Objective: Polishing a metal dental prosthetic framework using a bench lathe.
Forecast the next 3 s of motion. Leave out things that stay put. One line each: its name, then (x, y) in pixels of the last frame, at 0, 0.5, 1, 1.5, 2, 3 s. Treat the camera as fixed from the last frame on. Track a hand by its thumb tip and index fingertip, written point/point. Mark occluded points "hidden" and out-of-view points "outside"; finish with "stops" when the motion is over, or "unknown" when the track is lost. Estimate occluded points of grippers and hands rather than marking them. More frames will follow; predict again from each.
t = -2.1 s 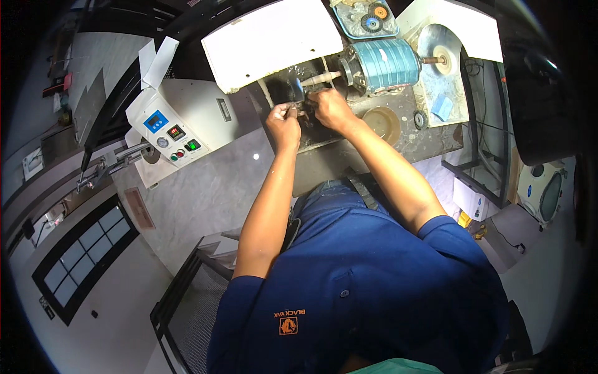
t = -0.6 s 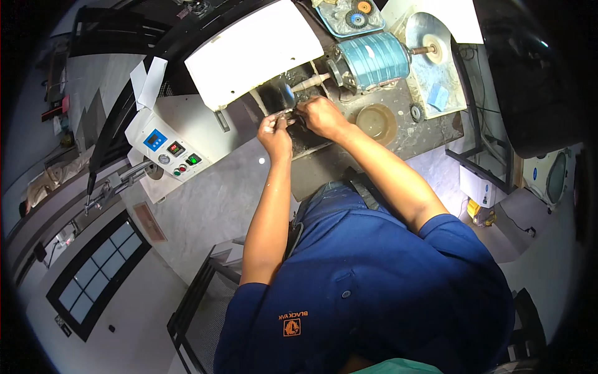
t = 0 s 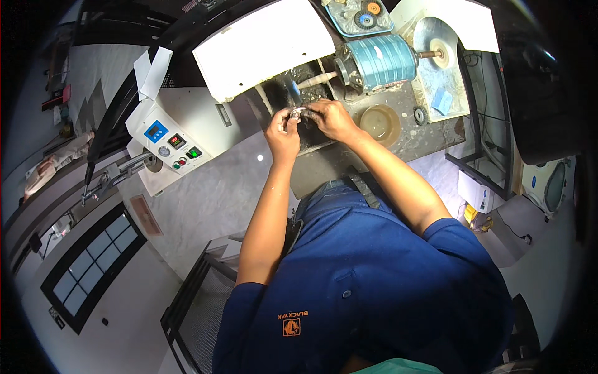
left hand: (294, 114)/(292, 108) (294, 107)/(293, 105) (289, 102)/(289, 98) (289, 107)/(289, 102) stops

